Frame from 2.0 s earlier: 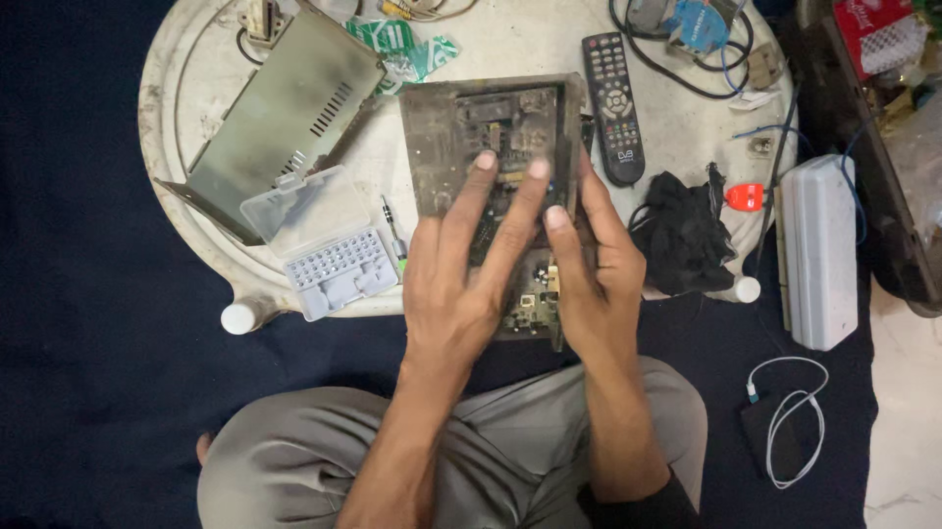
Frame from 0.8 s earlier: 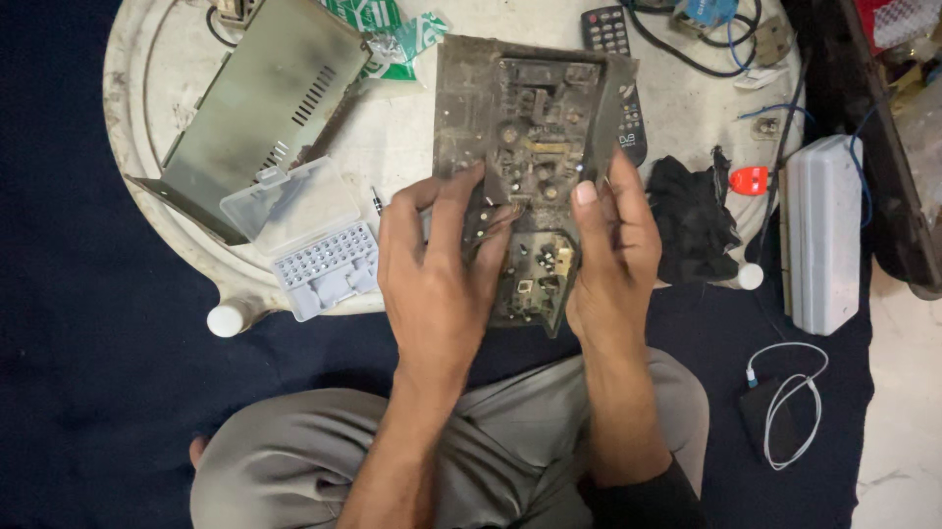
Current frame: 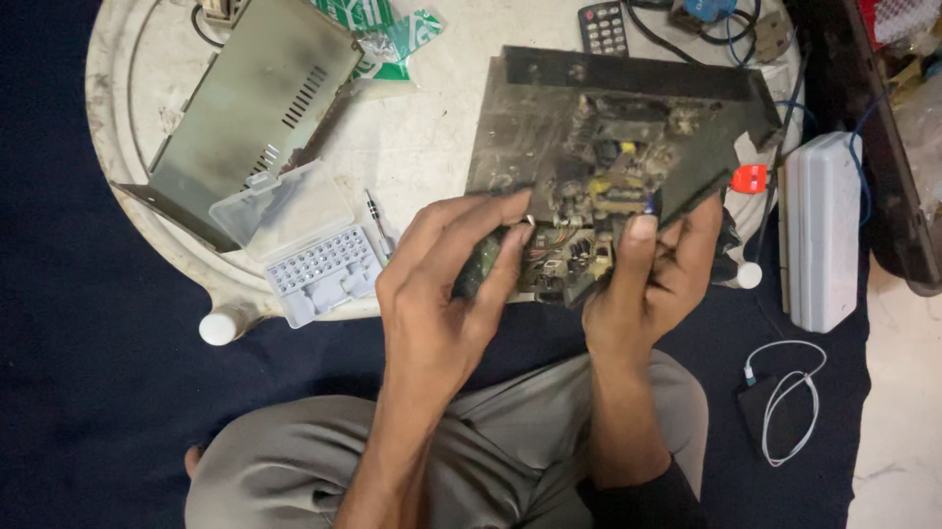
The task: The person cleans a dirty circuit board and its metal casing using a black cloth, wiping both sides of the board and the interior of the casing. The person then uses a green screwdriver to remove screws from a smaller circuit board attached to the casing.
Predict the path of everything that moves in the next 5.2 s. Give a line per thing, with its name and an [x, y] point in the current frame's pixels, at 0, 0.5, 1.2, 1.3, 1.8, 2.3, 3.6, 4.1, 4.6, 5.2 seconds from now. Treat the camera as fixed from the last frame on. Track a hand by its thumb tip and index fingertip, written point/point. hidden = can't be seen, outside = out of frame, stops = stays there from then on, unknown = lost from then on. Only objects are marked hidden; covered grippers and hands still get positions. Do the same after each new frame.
dusty metal casing base: [596, 169] [623, 176] [622, 172] [629, 172] [637, 178] [637, 178] [532, 199] [529, 208] [521, 215] [527, 205]
green and brown circuit board: [618, 165] [631, 190] [630, 191] [645, 192] [644, 198] [644, 198] [549, 198] [536, 227] [524, 239] [532, 228]
left hand: [522, 234]/[514, 190] [535, 241]/[513, 225] [530, 247]/[515, 230] [533, 247]/[517, 231] [533, 247]/[515, 230] [526, 249]/[477, 210] [489, 234]/[474, 194] [473, 237]/[447, 206] [446, 232]/[437, 234] [467, 237]/[455, 219]
right hand: [645, 219]/[681, 169] [655, 247]/[692, 208] [650, 256]/[702, 217] [646, 251]/[715, 210] [636, 243]/[745, 203] [631, 243]/[734, 206] [583, 237]/[618, 187] [578, 253]/[630, 191] stops

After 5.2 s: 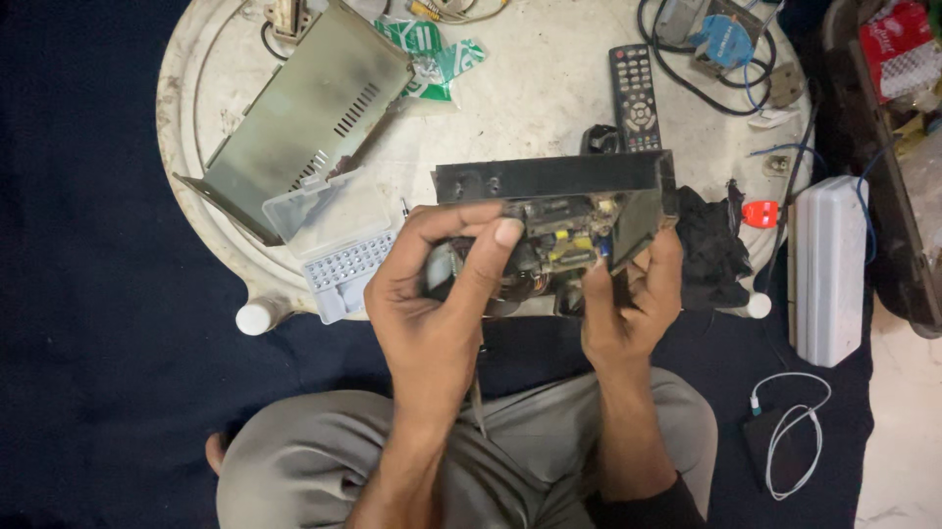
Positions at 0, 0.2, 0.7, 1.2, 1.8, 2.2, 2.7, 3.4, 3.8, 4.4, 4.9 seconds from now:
dusty metal casing base: [552, 220] [540, 220] [520, 214] [506, 223] [496, 213] [493, 213] [531, 212] [557, 211] [558, 223] [559, 221] [557, 213]
green and brown circuit board: [559, 238] [555, 237] [536, 230] [520, 220] [502, 205] [498, 201] [540, 209] [558, 212] [563, 221] [564, 228] [555, 228]
left hand: [507, 239]/[497, 222] [500, 233]/[488, 222] [481, 224]/[473, 205] [468, 214]/[454, 192] [545, 198]/[452, 166] [542, 192]/[449, 164] [557, 206]/[521, 172] [578, 214]/[551, 178] [584, 223]/[554, 192] [580, 230]/[553, 205] [566, 234]/[539, 193]
right hand: [598, 262]/[640, 214] [591, 257]/[636, 201] [578, 246]/[608, 187] [564, 243]/[591, 181] [547, 246]/[580, 181] [550, 252]/[582, 181] [584, 216]/[622, 177] [616, 204]/[628, 186] [627, 210]/[633, 188] [619, 219]/[635, 198] [598, 238]/[650, 190]

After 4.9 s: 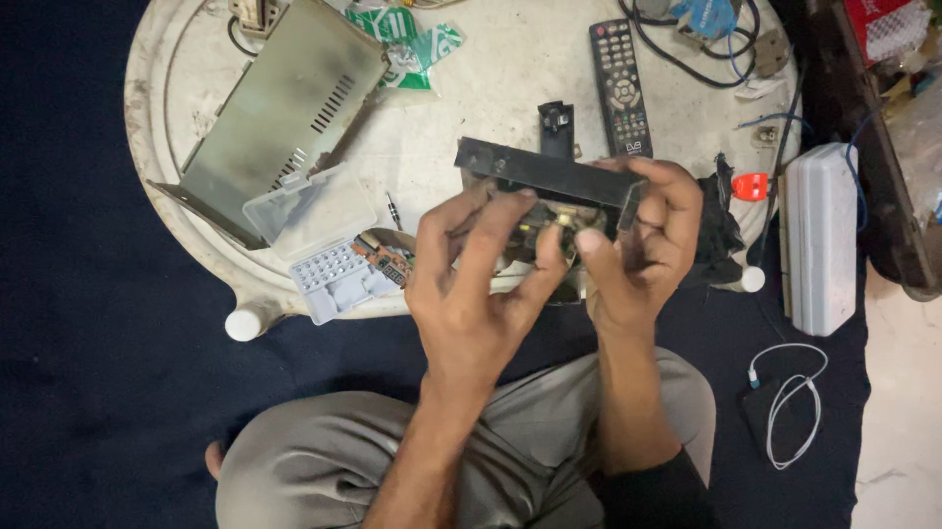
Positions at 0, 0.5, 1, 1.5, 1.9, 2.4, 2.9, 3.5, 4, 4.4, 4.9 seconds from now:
dusty metal casing base: [545, 206] [552, 166] [590, 151] [568, 182] [556, 175] [541, 183] [545, 179] [525, 184] [513, 198] [527, 226] [527, 226]
green and brown circuit board: [542, 228] [475, 213] [420, 226] [430, 228] [416, 212] [429, 203] [412, 187] [410, 194] [416, 211] stops
left hand: [554, 231]/[523, 194] [456, 211]/[408, 183] [384, 228]/[360, 183] [388, 218]/[411, 155] [398, 195]/[392, 144] [391, 192]/[417, 171] [393, 185]/[393, 166] [420, 197]/[357, 176] [502, 264]/[503, 249] [481, 260]/[477, 250] [577, 284]/[580, 260]
right hand: [588, 230]/[640, 176] [575, 185]/[633, 120] [638, 178]/[688, 123] [623, 175]/[660, 131] [612, 166]/[639, 127] [592, 174]/[619, 134] [607, 170]/[624, 135] [572, 167]/[594, 135] [554, 185]/[572, 133] [542, 237]/[536, 216] [674, 274]/[702, 251]

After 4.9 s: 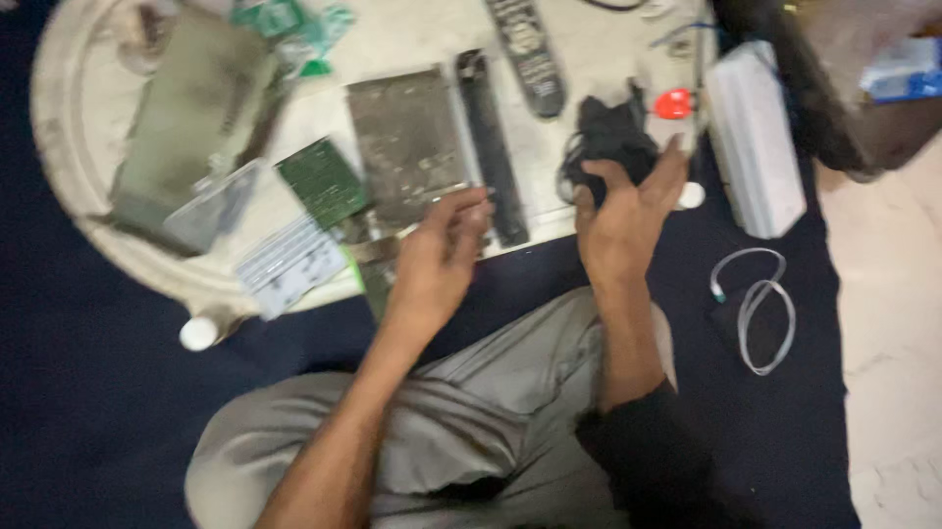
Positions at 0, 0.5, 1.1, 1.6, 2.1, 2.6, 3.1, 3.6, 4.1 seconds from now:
green and brown circuit board: [324, 182] [324, 182] [324, 182] [353, 161] [383, 140] [389, 129] [416, 142] [392, 122] [411, 114]
black cloth: [608, 144] [471, 147] [466, 156] [281, 200] [311, 180] [374, 155] [176, 182] [382, 162] [402, 202]
left hand: [477, 217]/[480, 196] [442, 181]/[441, 149] [462, 207]/[457, 128] [301, 201]/[220, 152] [317, 181]/[268, 141] [404, 201]/[398, 150] [185, 190]/[121, 183] [380, 194]/[362, 145] [402, 206]/[364, 179]
right hand: [584, 194]/[598, 163] [480, 192]/[485, 176] [478, 183]/[470, 169] [380, 226]/[355, 172] [422, 184]/[423, 158] [442, 197]/[435, 160] [439, 185]/[442, 158] [434, 183]/[435, 152] [435, 166]/[441, 149]

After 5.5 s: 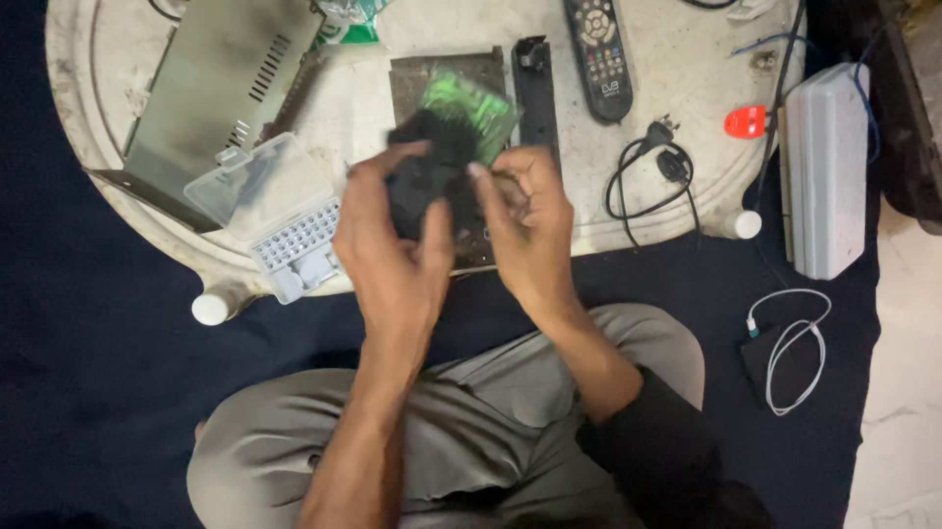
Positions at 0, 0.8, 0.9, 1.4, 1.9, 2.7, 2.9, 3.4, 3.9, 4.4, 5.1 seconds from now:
green and brown circuit board: [468, 121] [472, 134] [480, 137] [478, 143] [448, 162] [521, 156] [531, 161] [536, 159] [542, 156] [552, 176] [526, 180]
black cloth: [431, 173] [378, 148] [430, 149] [411, 145] [361, 163] [441, 183] [453, 183] [527, 188] [542, 208] [465, 214] [444, 205]
left hand: [431, 207]/[416, 154] [424, 189]/[354, 128] [433, 206]/[425, 133] [407, 209]/[399, 133] [345, 191]/[307, 153] [431, 196]/[405, 155] [448, 210]/[437, 150] [510, 242]/[502, 171] [532, 256]/[531, 202] [467, 226]/[437, 176] [450, 201]/[429, 156]
right hand: [482, 175]/[497, 171] [477, 186]/[495, 179] [483, 193]/[497, 179] [488, 188]/[503, 176] [486, 175]/[499, 145] [519, 177]/[503, 115] [588, 147]/[490, 114] [583, 141]/[484, 106] [578, 152]/[489, 105] [593, 151]/[503, 114] [576, 151]/[510, 138]

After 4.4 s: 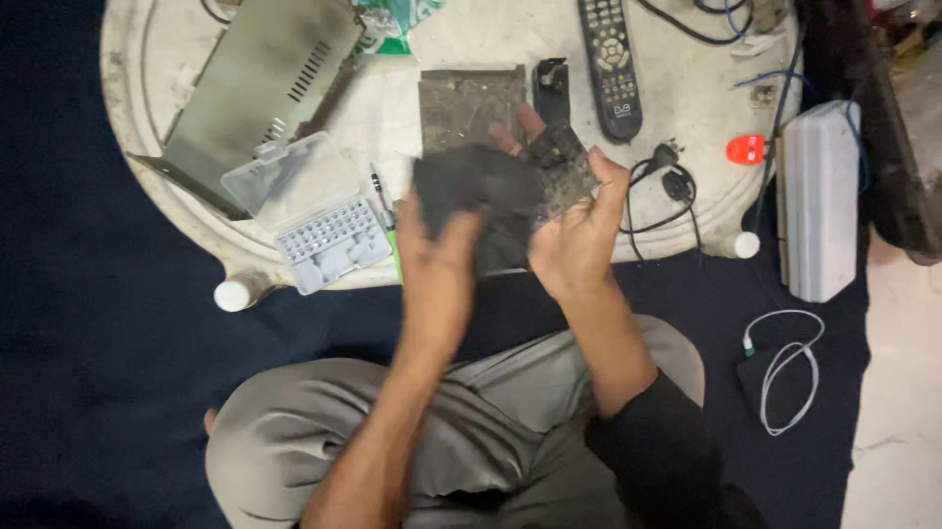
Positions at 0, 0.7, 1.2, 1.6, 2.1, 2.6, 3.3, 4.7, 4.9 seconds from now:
green and brown circuit board: [561, 173] [535, 178] [555, 170] [553, 181] [532, 187] [558, 166] [550, 162] [549, 150] [562, 156]
black cloth: [478, 203] [460, 192] [476, 198] [509, 172] [477, 147] [499, 170] [432, 190] [504, 195] [445, 199]
left hand: [481, 214]/[454, 166] [467, 187]/[448, 146] [486, 195]/[482, 164] [495, 205]/[476, 150] [478, 181]/[441, 125] [483, 210]/[467, 147] [439, 191]/[414, 169] [506, 207]/[484, 169] [466, 186]/[447, 161]
right hand: [600, 150]/[517, 115] [583, 153]/[522, 138] [601, 139]/[537, 127] [594, 145]/[544, 139] [583, 154]/[535, 145] [612, 139]/[545, 127] [634, 130]/[541, 118] [615, 138]/[543, 111] [638, 135]/[558, 107]

